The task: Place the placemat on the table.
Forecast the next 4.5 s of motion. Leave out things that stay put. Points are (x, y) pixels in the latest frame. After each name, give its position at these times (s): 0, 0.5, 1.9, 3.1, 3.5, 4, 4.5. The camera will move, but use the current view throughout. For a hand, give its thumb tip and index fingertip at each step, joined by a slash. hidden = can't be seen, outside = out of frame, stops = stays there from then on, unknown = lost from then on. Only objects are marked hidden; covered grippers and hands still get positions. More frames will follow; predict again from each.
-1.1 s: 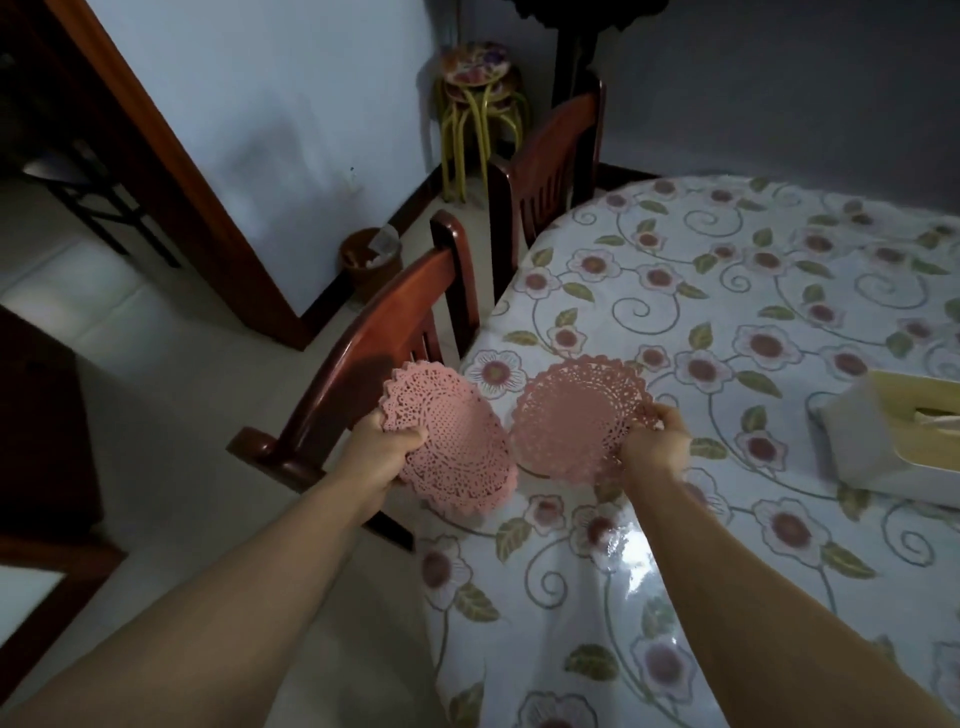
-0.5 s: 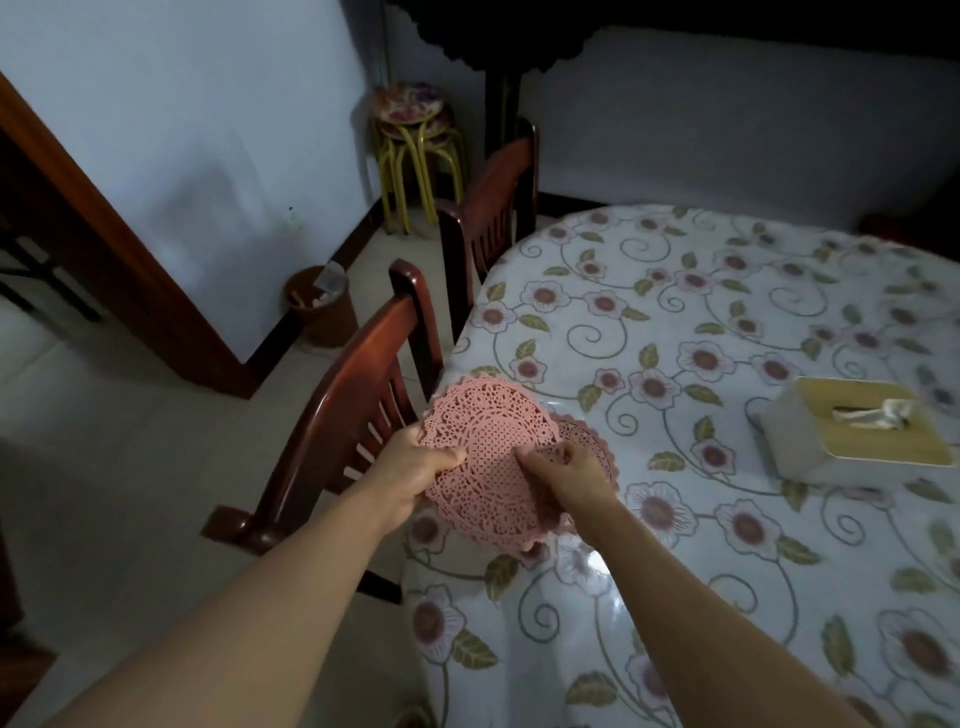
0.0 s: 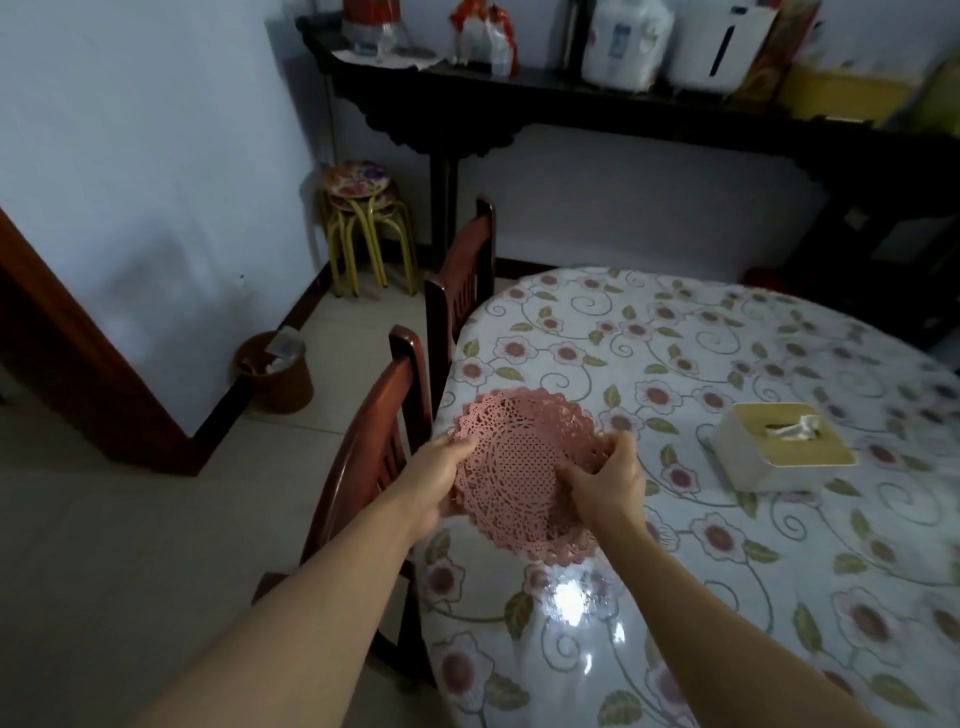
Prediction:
pink lace placemat: hidden (555, 400) (566, 347) stops
pink lace placemat: hidden hidden hidden outside (951, 637) (959, 666) (959, 666)
pink lace placemat: (525, 473) (511, 396) (605, 447) outside outside outside outside
left hand: (476, 436)/(482, 423) (496, 385)/(483, 373) (581, 444)/(543, 420) outside outside outside outside
right hand: (560, 461)/(590, 446) (613, 398)/(607, 387) (640, 440)/(660, 419) outside outside outside outside

